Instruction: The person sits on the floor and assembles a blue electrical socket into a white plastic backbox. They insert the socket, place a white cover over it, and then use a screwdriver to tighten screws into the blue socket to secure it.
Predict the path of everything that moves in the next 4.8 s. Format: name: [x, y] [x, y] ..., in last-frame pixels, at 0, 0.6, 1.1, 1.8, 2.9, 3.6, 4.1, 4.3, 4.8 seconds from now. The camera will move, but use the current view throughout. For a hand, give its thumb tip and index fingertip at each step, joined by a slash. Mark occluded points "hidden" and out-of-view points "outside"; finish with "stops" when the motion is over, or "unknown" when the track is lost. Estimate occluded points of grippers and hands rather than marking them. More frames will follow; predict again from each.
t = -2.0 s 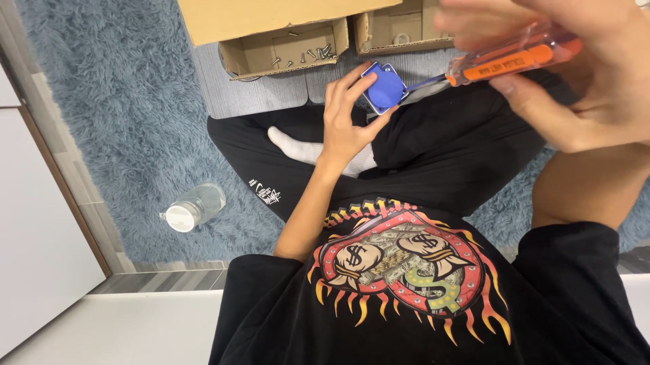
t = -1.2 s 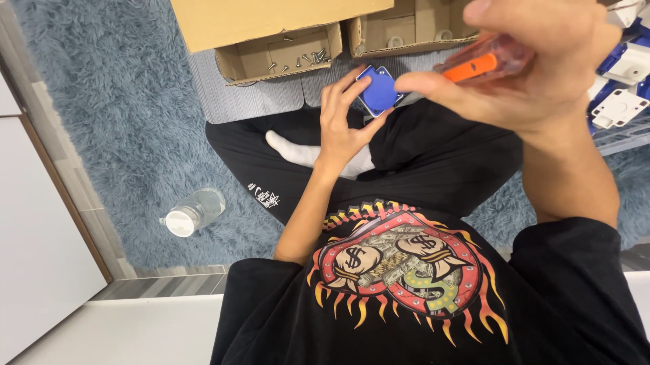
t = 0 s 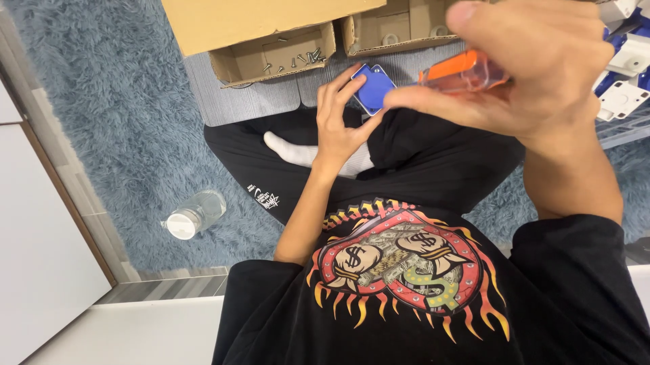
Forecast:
orange-handled screwdriver: [455, 73] [444, 85] [446, 100] [447, 97] [443, 97] [452, 95] [445, 85] [449, 83] [447, 88]
right hand: [390, 94]/[458, 25] [424, 91]/[432, 59] [394, 91]/[443, 61] [417, 104]/[433, 74] [411, 94]/[430, 66] [461, 99]/[431, 69] [408, 86]/[439, 44] [387, 85]/[443, 37] [453, 89]/[436, 58]

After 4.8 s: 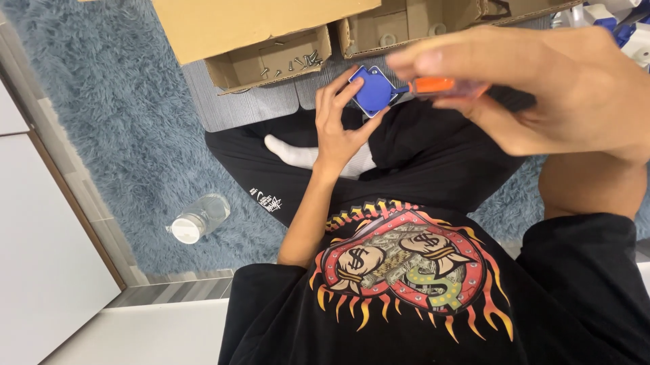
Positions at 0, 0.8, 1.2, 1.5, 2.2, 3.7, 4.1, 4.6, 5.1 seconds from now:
orange-handled screwdriver: [437, 86] [508, 105] [400, 50] [350, 62] [428, 66] [512, 103] [510, 79] [482, 55] [464, 58]
blue electrical socket with backbox: [373, 91] [371, 95] [368, 90] [359, 87] [348, 87] [348, 87] [353, 85] [360, 92] [362, 91]
small metal screw: hidden hidden hidden hidden [275, 58] [373, 141] [377, 113] [368, 98] [369, 97]
left hand: [386, 106]/[360, 80] [385, 109]/[361, 87] [395, 115]/[357, 84] [386, 107]/[349, 87] [336, 116]/[316, 103] [372, 141]/[361, 117] [360, 105]/[337, 80] [371, 109]/[347, 81] [374, 108]/[349, 82]
right hand: [444, 86]/[422, 56] [432, 82]/[483, 38] [420, 56]/[478, 20] [352, 73]/[375, 48] [457, 69]/[507, 48] [541, 93]/[529, 70] [549, 70]/[532, 34] [512, 46]/[520, 15] [439, 66]/outside

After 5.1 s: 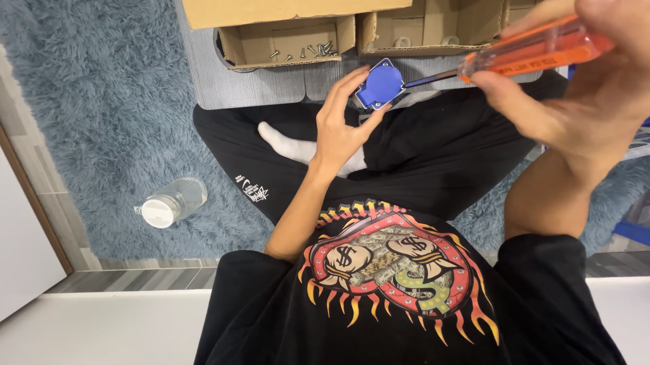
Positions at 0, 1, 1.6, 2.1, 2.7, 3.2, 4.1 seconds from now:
orange-handled screwdriver: [508, 59] [509, 60] [501, 74] [500, 67] [495, 73] [495, 72] [485, 73]
right hand: [474, 66]/outside [473, 76]/outside [489, 92]/[535, 21] [459, 78]/[540, 12] [491, 93]/[522, 16] [432, 91]/[520, 20] [429, 82]/[499, 37]

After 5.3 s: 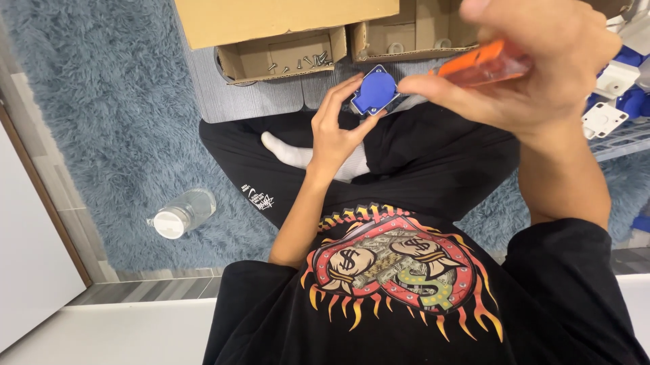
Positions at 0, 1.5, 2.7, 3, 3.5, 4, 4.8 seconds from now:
orange-handled screwdriver: [472, 67] [452, 87] [450, 81] [451, 79] [454, 83] [452, 88] [459, 90]
right hand: [403, 89]/[480, 10] [460, 85]/[454, 47] [452, 89]/[450, 39] [411, 87]/[449, 44] [380, 99]/[455, 25] [435, 97]/[456, 52] [462, 89]/[451, 57]

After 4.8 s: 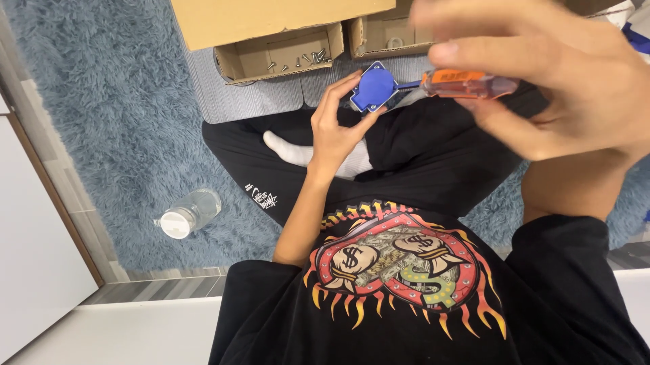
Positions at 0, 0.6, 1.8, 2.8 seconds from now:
orange-handled screwdriver: [455, 83] [453, 72] [456, 72] [436, 70]
blue electrical socket with backbox: [374, 87] [374, 88] [375, 88] [358, 97]
right hand: [459, 82]/[444, 50] [397, 67]/[450, 34] [394, 47]/[445, 26] [419, 40]/[450, 11]

